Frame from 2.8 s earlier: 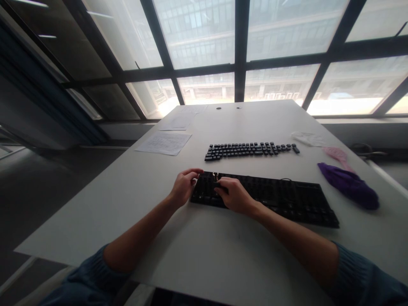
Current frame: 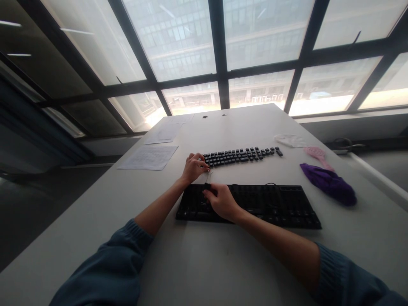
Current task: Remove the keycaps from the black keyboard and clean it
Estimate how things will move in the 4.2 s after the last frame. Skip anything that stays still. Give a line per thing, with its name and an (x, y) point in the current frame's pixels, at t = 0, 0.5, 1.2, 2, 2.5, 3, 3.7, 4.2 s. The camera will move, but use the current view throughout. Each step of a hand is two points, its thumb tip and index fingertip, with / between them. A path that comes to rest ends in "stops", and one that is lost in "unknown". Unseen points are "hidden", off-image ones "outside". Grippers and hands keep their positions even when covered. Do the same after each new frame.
wire keycap puller with black handle: (208, 185) (210, 184) (209, 193) (209, 199) (215, 188) (218, 184) stops
black keycap: hidden hidden hidden hidden (209, 198) (204, 188) (212, 168) (209, 167)
left hand: (209, 169)/(209, 167) (199, 163)/(199, 162) (200, 194)/(203, 194) (210, 209)/(209, 210) (208, 205)/(209, 197) (206, 191)/(205, 185) (214, 170)/(214, 170) (210, 166)/(210, 165)
right hand: (205, 192)/(207, 198) (206, 190)/(205, 194) (209, 201)/(211, 207) (210, 203)/(211, 209) (212, 194)/(212, 200) (214, 190)/(214, 196) stops

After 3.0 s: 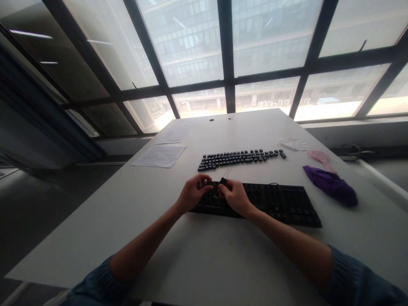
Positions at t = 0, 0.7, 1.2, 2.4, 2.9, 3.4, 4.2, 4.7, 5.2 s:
wire keycap puller with black handle: (224, 180) (223, 179) (225, 179) (223, 185) (217, 192) (222, 188) (227, 181) stops
black keycap: (211, 183) (218, 167) (215, 166) hidden hidden hidden hidden hidden hidden
black keycap: hidden hidden hidden hidden hidden hidden (221, 192) (222, 164) (221, 166)
left hand: (213, 185)/(211, 181) (220, 168)/(219, 169) (216, 164)/(216, 164) (212, 193)/(214, 193) (214, 199)/(217, 197) (221, 204)/(221, 202) (219, 200)/(221, 197) (224, 165)/(223, 165) (224, 167)/(222, 168)
right hand: (219, 185)/(220, 191) (220, 185)/(220, 191) (220, 184)/(219, 189) (222, 191)/(224, 199) (219, 197)/(220, 204) (221, 194)/(223, 201) (223, 187)/(223, 193) (225, 185)/(224, 190) (224, 184)/(223, 189)

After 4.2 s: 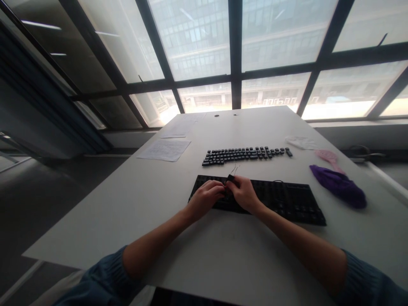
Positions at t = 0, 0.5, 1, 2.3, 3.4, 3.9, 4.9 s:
wire keycap puller with black handle: (231, 177) (233, 175) (232, 175) (225, 187) (233, 184) (236, 178) (235, 179)
black keycap: (225, 187) (226, 160) (225, 162) hidden hidden hidden hidden
black keycap: hidden hidden hidden hidden hidden (230, 190) (222, 161)
left hand: (223, 195)/(225, 192) (228, 161)/(227, 161) (228, 163)/(226, 164) (220, 186)/(221, 188) (228, 198)/(228, 191) (228, 196)/(232, 192) (228, 162)/(228, 161)
right hand: (227, 182)/(227, 188) (229, 180)/(229, 185) (228, 180)/(227, 184) (228, 192)/(232, 198) (230, 189)/(230, 195) (232, 183)/(232, 190) (231, 184)/(231, 189)

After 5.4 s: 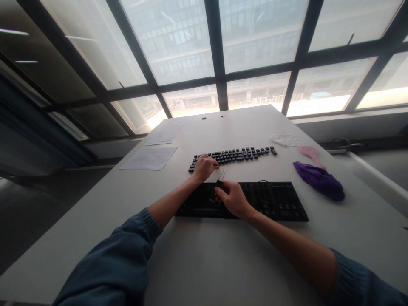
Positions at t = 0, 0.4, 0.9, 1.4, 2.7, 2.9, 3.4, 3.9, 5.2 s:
black keycap: hidden hidden hidden hidden hidden hidden (220, 196) (214, 165) hidden
left hand: (218, 167)/(218, 167) (217, 166)/(217, 167) (209, 175)/(210, 176) (211, 195)/(213, 197) (219, 207)/(218, 192) (219, 207)/(218, 192) (219, 202)/(221, 199) (218, 168)/(218, 165) (217, 194)/(218, 195)
right hand: (216, 189)/(216, 194) (215, 190)/(217, 195) (218, 187)/(217, 191) (220, 197)/(222, 203) (221, 197)/(221, 203) (222, 195)/(220, 199) (223, 190)/(223, 196) stops

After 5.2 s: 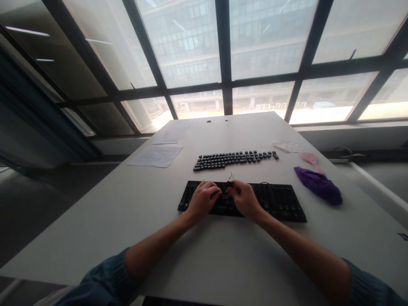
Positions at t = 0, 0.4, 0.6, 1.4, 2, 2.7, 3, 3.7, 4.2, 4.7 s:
wire keycap puller with black handle: (229, 183) (224, 193) (226, 193) (231, 189) (235, 183) (235, 183) (235, 184) (235, 183) (235, 184) (238, 181)
black keycap: hidden hidden hidden hidden (229, 192) (229, 193) (228, 194) (227, 164) (227, 165) hidden
left hand: (220, 191)/(221, 193) (220, 193)/(222, 195) (222, 200)/(225, 198) (227, 204)/(228, 195) (226, 199)/(230, 197) (225, 199)/(232, 197) (225, 198)/(229, 198) (228, 165)/(229, 166) (227, 165)/(228, 167) (222, 171)/(225, 171)
right hand: (229, 189)/(230, 194) (228, 198)/(229, 204) (228, 199)/(228, 205) (230, 195)/(229, 199) (232, 188)/(234, 195) (232, 189)/(233, 194) (232, 189)/(233, 194) (232, 189)/(232, 193) (232, 189)/(231, 192) (235, 186)/(234, 191)

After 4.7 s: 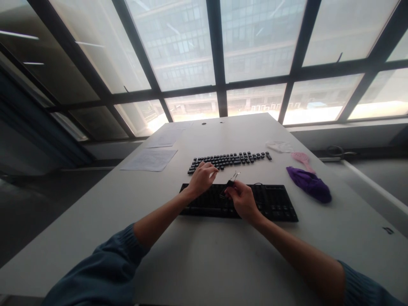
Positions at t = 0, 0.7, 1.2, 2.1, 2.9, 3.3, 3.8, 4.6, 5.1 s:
wire keycap puller with black handle: (231, 183) (225, 194) (228, 195) (233, 186) (234, 185) (233, 185) (233, 185) (238, 181) (232, 190)
black keycap: hidden hidden hidden (227, 198) (227, 164) (226, 165) (223, 166) hidden hidden
left hand: (216, 173)/(219, 173) (219, 197)/(224, 197) (227, 208)/(227, 207) (226, 205)/(228, 197) (228, 165)/(228, 164) (227, 166)/(227, 165) (223, 168)/(223, 163) (222, 172)/(223, 168) (222, 196)/(226, 194)
right hand: (228, 188)/(227, 193) (228, 200)/(228, 205) (229, 199)/(229, 204) (231, 193)/(232, 197) (232, 191)/(232, 195) (232, 190)/(232, 195) (231, 191)/(232, 196) (235, 186)/(234, 189) (234, 196)/(235, 201)

